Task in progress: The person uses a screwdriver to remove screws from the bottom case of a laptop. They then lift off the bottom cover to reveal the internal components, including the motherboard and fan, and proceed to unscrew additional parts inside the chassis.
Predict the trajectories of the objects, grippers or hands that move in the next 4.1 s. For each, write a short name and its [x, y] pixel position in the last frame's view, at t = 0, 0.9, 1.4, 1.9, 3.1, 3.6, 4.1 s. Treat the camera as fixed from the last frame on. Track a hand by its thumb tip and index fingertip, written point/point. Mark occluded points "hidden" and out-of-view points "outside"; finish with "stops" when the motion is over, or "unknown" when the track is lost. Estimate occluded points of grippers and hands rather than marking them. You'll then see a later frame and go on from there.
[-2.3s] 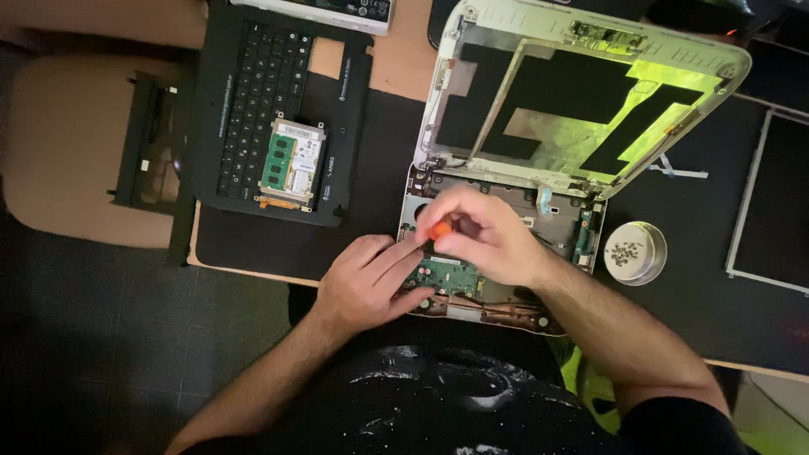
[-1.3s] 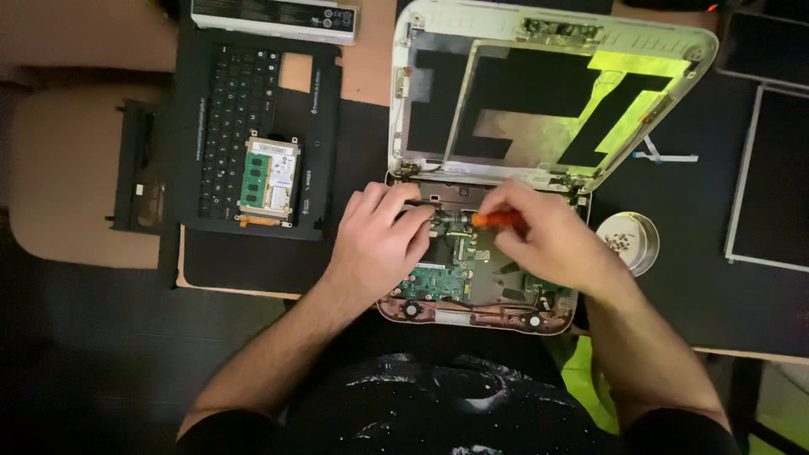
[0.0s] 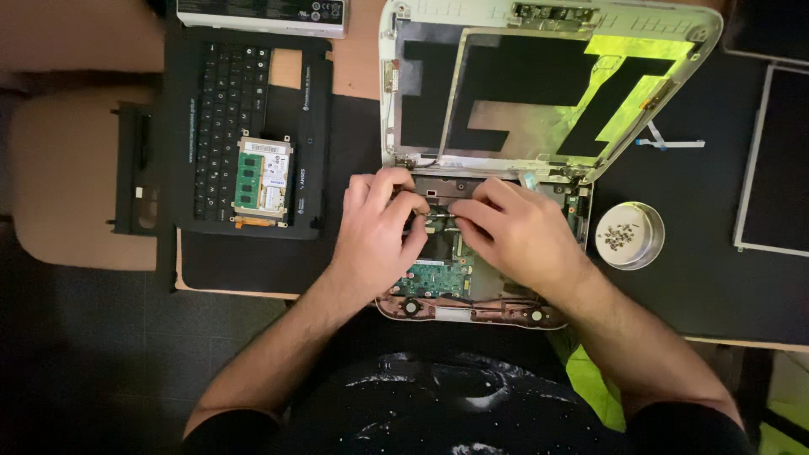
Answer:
left hand: [417, 214]/[419, 213] [422, 209]/[422, 215] [424, 210]/[424, 213] [421, 211]/[424, 214] [405, 227]/[401, 200] [405, 225]/[401, 205] [402, 231]/[405, 209]

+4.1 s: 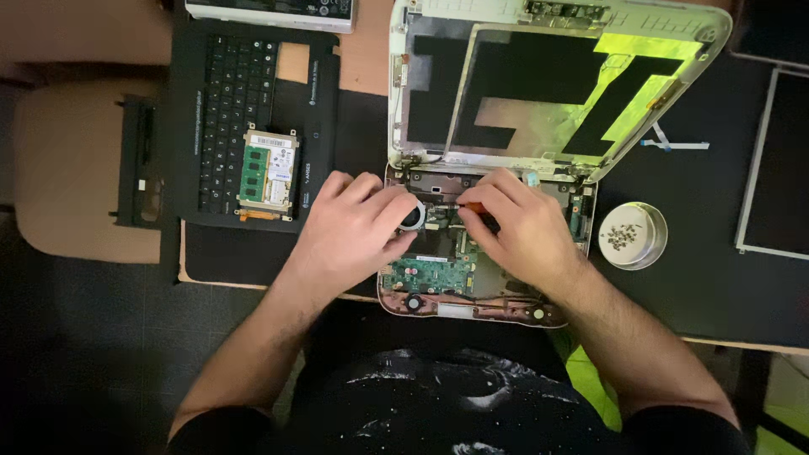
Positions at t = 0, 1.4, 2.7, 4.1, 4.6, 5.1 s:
orange-handled screwdriver: [474, 207] [487, 246] [470, 234] [494, 218] hidden hidden
small silver cooling fan: [408, 216] [440, 250] [209, 187] stops
left hand: [406, 227]/[410, 205] [426, 263]/[434, 251] [387, 252]/[383, 230] [432, 213]/[449, 215] [427, 212]/[440, 213] [420, 211]/[435, 211]
right hand: [465, 204]/[465, 204] [446, 252]/[454, 247] [477, 225]/[470, 225] [485, 223]/[477, 215] [470, 221]/[463, 219] [465, 218]/[462, 221]

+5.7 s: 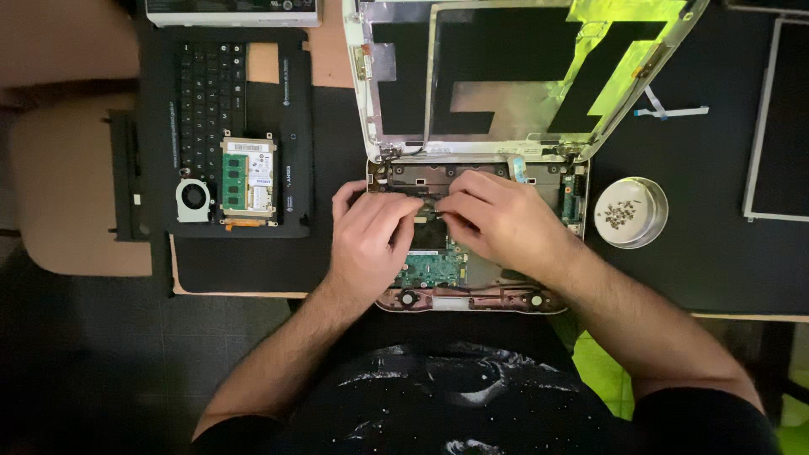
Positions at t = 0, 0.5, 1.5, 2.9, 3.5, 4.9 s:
orange-handled screwdriver: hidden [454, 211] hidden [433, 212] [423, 223] [460, 213]
left hand: [408, 205]/[420, 204] [412, 206]/[421, 205] [405, 221]/[409, 223] [403, 233]/[397, 224] [404, 230]/[398, 224] [401, 226]/[399, 225]
right hand: [446, 209]/[446, 210] [448, 208]/[453, 211] [463, 221]/[458, 221] [418, 222]/[424, 202] [405, 225]/[410, 216] [436, 218]/[448, 208]

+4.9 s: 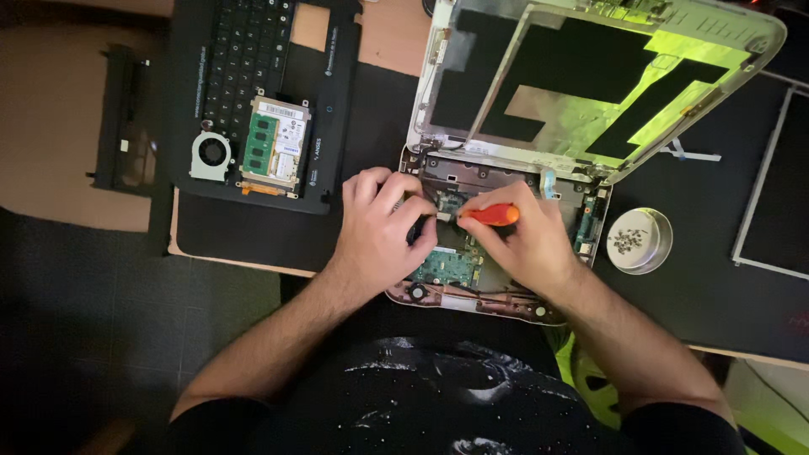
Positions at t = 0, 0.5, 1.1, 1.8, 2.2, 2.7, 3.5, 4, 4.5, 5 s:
orange-handled screwdriver: [492, 215] [500, 207] [494, 215] [547, 193] [563, 206] [563, 236] [565, 239] [551, 248] [541, 250] [549, 259]
left hand: [427, 218]/[427, 217] [426, 228]/[428, 224] [426, 232]/[427, 224] [440, 230]/[431, 229] [452, 225]/[452, 226] [475, 214]/[478, 211] stops
right hand: [465, 216]/[481, 207] [469, 209]/[490, 201] [462, 219]/[484, 207] [511, 190]/[525, 187] [528, 205]/[548, 195] [529, 226]/[545, 222] [534, 234]/[571, 217] [520, 236]/[540, 234] [508, 235]/[533, 236] [515, 242]/[541, 248]

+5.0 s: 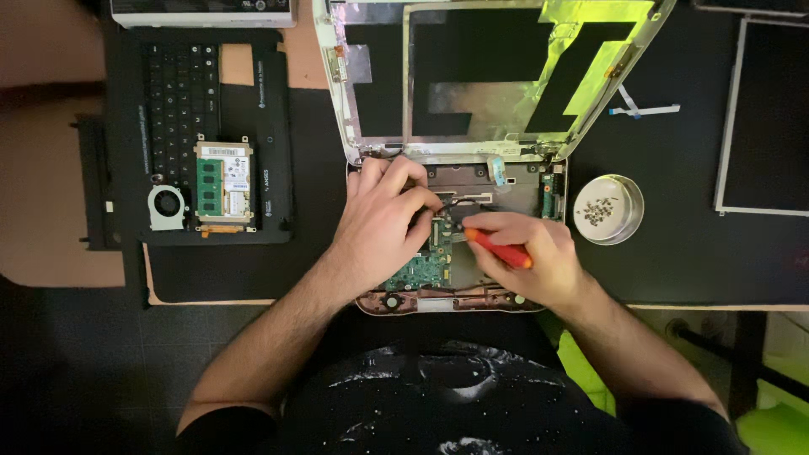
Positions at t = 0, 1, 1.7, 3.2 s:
orange-handled screwdriver: [499, 249] [492, 253] [471, 260] [546, 215]
left hand: [427, 213]/[429, 212] [426, 213]/[429, 212] [441, 210]/[438, 207] [372, 260]/[362, 255]
right hand: [466, 237]/[488, 239] [462, 239]/[481, 245] [459, 254]/[468, 256] [507, 214]/[535, 205]

